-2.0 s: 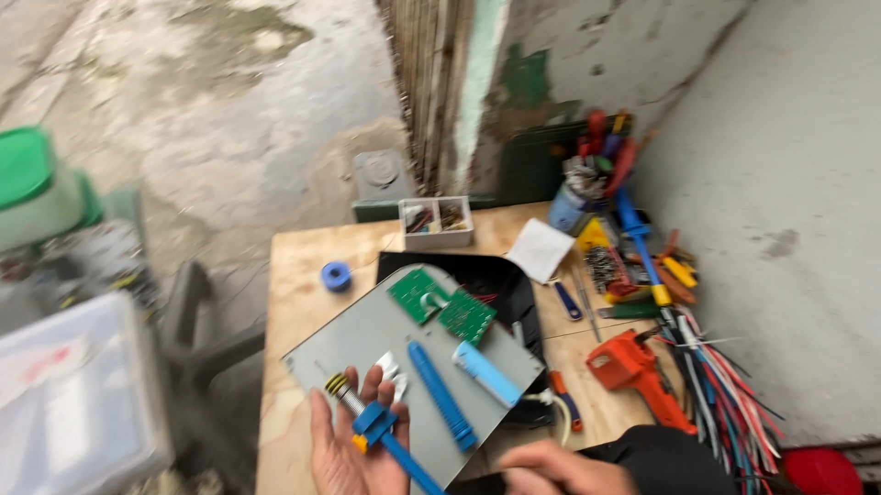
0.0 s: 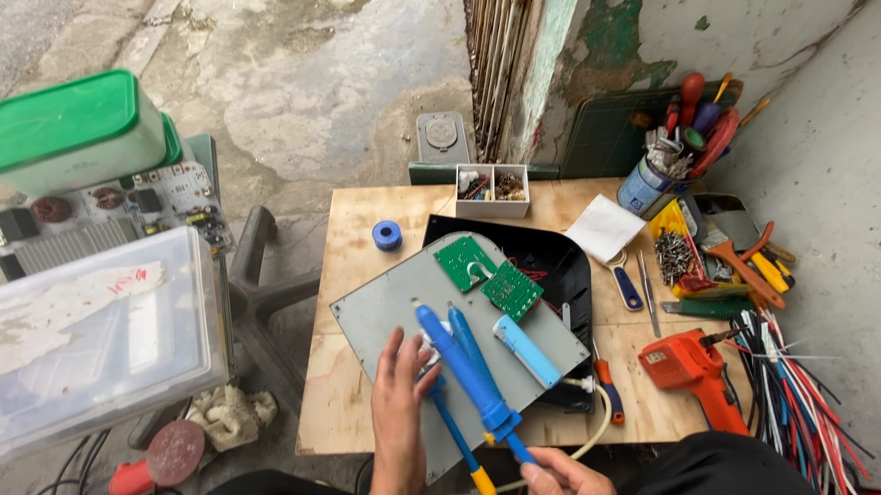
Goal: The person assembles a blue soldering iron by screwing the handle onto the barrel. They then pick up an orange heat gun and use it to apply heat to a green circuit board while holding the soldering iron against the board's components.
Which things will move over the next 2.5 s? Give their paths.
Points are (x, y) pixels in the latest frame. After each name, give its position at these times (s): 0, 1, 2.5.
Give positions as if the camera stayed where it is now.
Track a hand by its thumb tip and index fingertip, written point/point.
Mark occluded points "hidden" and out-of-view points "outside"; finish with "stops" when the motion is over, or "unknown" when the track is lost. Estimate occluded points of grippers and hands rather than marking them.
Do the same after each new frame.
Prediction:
bright blue desoldering pump barrel: (458, 362) (392, 408) (369, 415)
blue pump plunger with blue piston and yellow cap: (508, 432) (454, 458) (486, 348)
left hand: (408, 339)/(400, 326) (353, 350)/(369, 367) (314, 391)/(328, 354)
right hand: (526, 467)/(518, 458) (449, 477)/(459, 458) (499, 376)/(497, 343)

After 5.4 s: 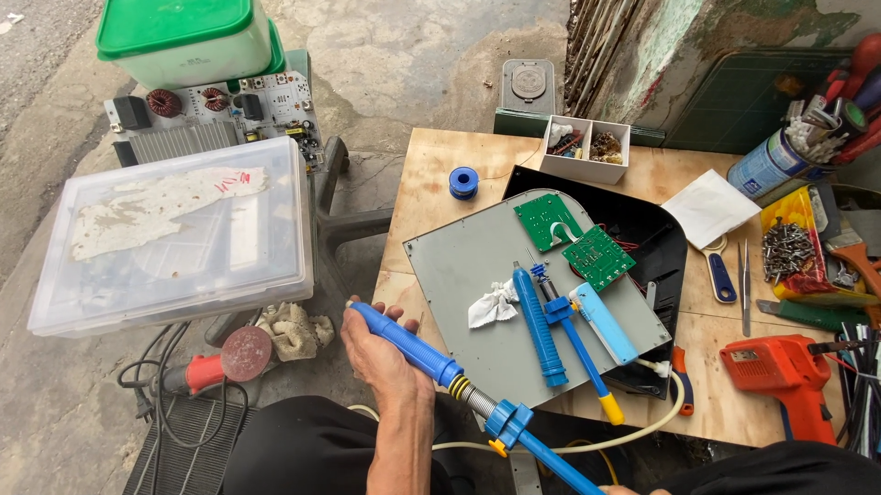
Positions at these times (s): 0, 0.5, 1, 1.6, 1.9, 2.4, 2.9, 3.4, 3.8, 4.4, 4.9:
blue pump plunger with yellow-black ringed piston: hidden hidden (515, 427) (513, 431) (506, 427) (523, 441) (511, 448) (514, 431) (514, 425) (520, 404) (517, 410)
bright blue desoldering pump barrel: (406, 344) (411, 345) (412, 345) (414, 345) (407, 341) (420, 347) stops
left hand: (349, 315)/(360, 301) (357, 314)/(355, 302) (362, 309)/(369, 297) (365, 309)/(375, 299) (357, 307)/(370, 292) (346, 306)/(399, 292) (363, 310)/(403, 293) (352, 318)/(394, 299) (364, 314)/(407, 297) (372, 308)/(394, 306) (361, 308)/(403, 304)

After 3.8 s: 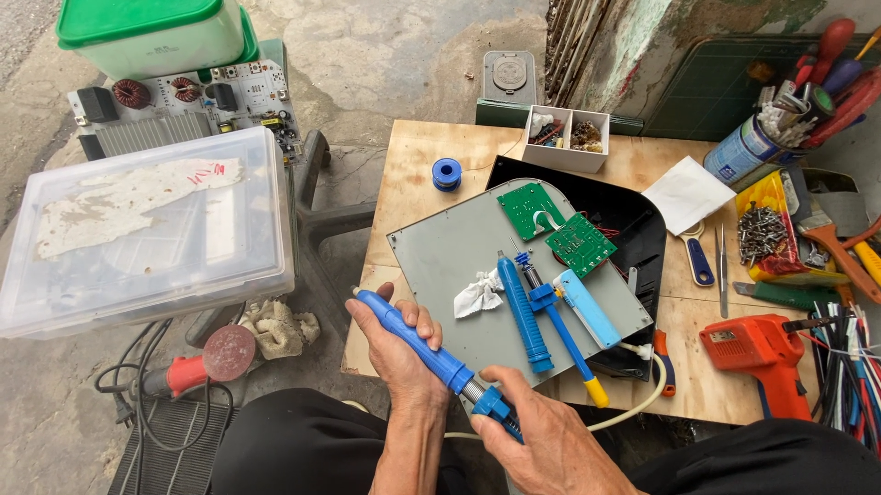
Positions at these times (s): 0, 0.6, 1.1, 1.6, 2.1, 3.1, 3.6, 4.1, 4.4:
blue pump plunger with yellow-black ringed piston: (501, 411) (506, 390) (504, 397) (497, 394) (492, 402) (499, 404) (517, 419) (528, 413) (535, 412)
bright blue desoldering pump barrel: (414, 342) (408, 338) (409, 338) (417, 336) (417, 338) (422, 333) (448, 351) stops
left hand: (347, 306)/(392, 288) (356, 299)/(379, 297) (344, 299)/(387, 295) (355, 298)/(401, 294) (346, 300)/(390, 291) (365, 291)/(370, 264) (389, 292)/(408, 287) (399, 305)/(412, 303) (398, 300)/(412, 298)
right hand: (475, 420)/(480, 386) (491, 402)/(490, 357) (491, 403)/(482, 376) (493, 404)/(483, 376) (529, 425)/(523, 387) unknown

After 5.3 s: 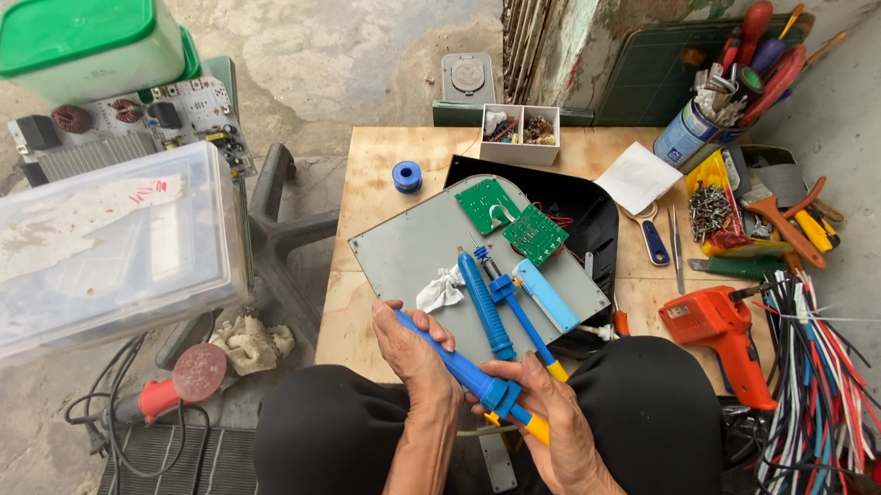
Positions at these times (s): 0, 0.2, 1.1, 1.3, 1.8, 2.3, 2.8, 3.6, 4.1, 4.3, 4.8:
blue pump plunger with yellow-black ringed piston: (512, 406) (515, 408) (475, 386) (482, 393) (477, 398) (466, 407) (461, 397) (454, 387) (505, 418) (513, 403) (480, 403)
bright blue desoldering pump barrel: (445, 357) (449, 359) (398, 342) (410, 351) (411, 354) (396, 351) (395, 350) (387, 348) (444, 375) (454, 360) (417, 336)
left hand: (381, 307)/(403, 307) (387, 310)/(407, 310) (317, 295)/(343, 294) (324, 297)/(348, 298) (332, 289)/(363, 297) (315, 282)/(345, 292) (324, 283)/(352, 291) (326, 296)/(340, 294) (395, 318)/(406, 322) (399, 316)/(409, 319) (351, 276)/(384, 284)
right hand: (531, 352)/(480, 370) (528, 350)/(483, 371) (500, 417)/(503, 353) (466, 423)/(475, 361) (469, 413)/(464, 373) (467, 427)/(464, 376) (498, 440)/(477, 443) (518, 416)/(499, 409) (524, 344)/(473, 393) (524, 338)/(482, 397) (543, 359)/(468, 387)

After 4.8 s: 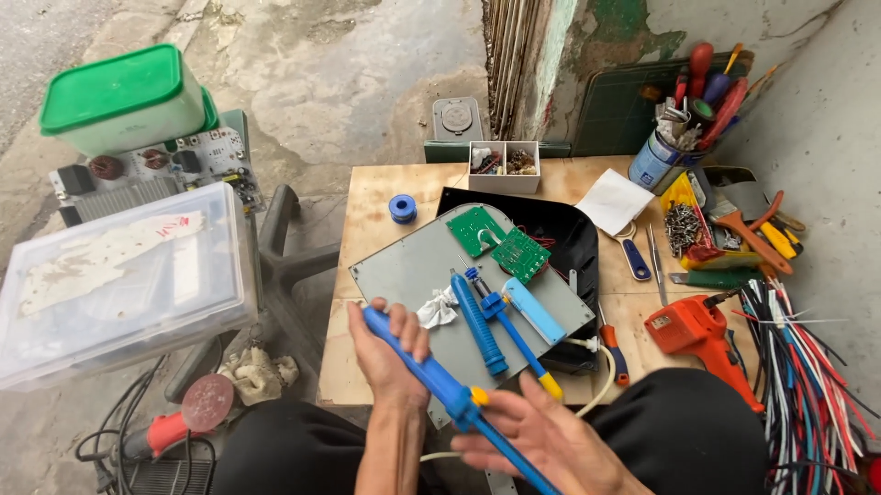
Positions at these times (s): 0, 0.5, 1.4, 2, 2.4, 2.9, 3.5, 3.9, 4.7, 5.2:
blue pump plunger with yellow-black ringed piston: (475, 419) (481, 435) (465, 424) (453, 433) (453, 433) (492, 410) (511, 405) (502, 403) (486, 398) (495, 377)
bright blue desoldering pump barrel: (414, 357) (434, 363) (423, 358) (415, 360) (414, 358) (436, 354) (478, 358) (503, 382) (427, 349) (437, 348)
left hand: (352, 304)/(383, 310) (386, 303)/(392, 291) (383, 302)/(391, 297) (378, 302)/(384, 292) (378, 300)/(387, 291) (385, 303)/(392, 289) (455, 330)/(453, 297) (497, 374)/(504, 343) (378, 294)/(385, 284) (388, 311)/(397, 311)
right hand: (529, 372)/(463, 404) (481, 392)/(448, 425) (453, 398)/(441, 417) (432, 407)/(426, 418) (433, 403)/(426, 417) (489, 386)/(469, 376) (497, 421)/(491, 369) (504, 420)/(496, 368) (525, 451)/(498, 415) (537, 341)/(498, 348)

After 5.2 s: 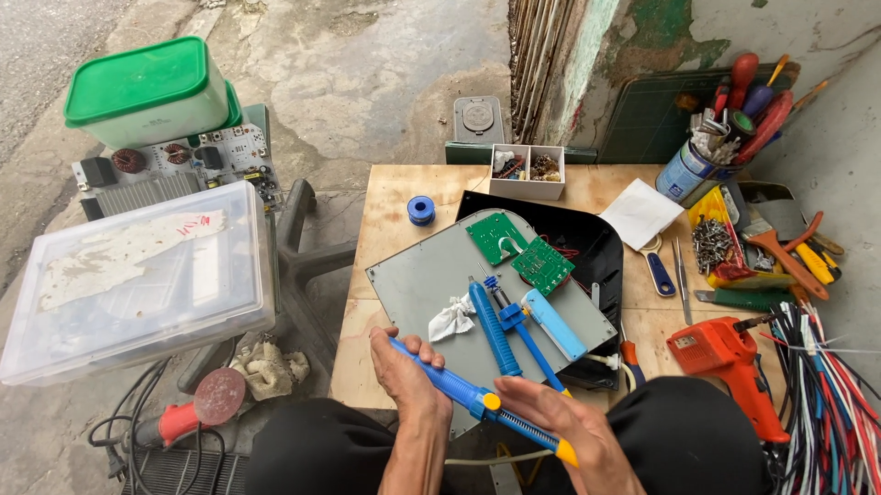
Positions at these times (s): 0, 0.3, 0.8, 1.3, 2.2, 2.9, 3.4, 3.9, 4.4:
blue pump plunger with yellow-black ringed piston: (497, 411) (515, 427) (479, 417) (485, 438) (489, 449) (476, 451) (465, 453) (467, 421) (472, 425)
bright blue desoldering pump barrel: (438, 374) (459, 387) (424, 372) (436, 379) (448, 387) (459, 432) (437, 396) (427, 357) (432, 359)
left hand: (388, 332)/(397, 332) (407, 338)/(419, 340) (372, 322)/(389, 326) (392, 322)/(411, 312) (405, 320)/(420, 312) (423, 406)/(477, 399) (394, 339)/(442, 357) (388, 301)/(394, 292) (393, 303)/(400, 297)
right hand: (544, 380)/(502, 379) (526, 370)/(479, 395) (504, 397)/(465, 389) (488, 403)/(454, 415) (488, 420)/(462, 418) (481, 457)/(465, 434) (468, 465)/(461, 408) (454, 392)/(444, 392) (455, 395)/(447, 391)

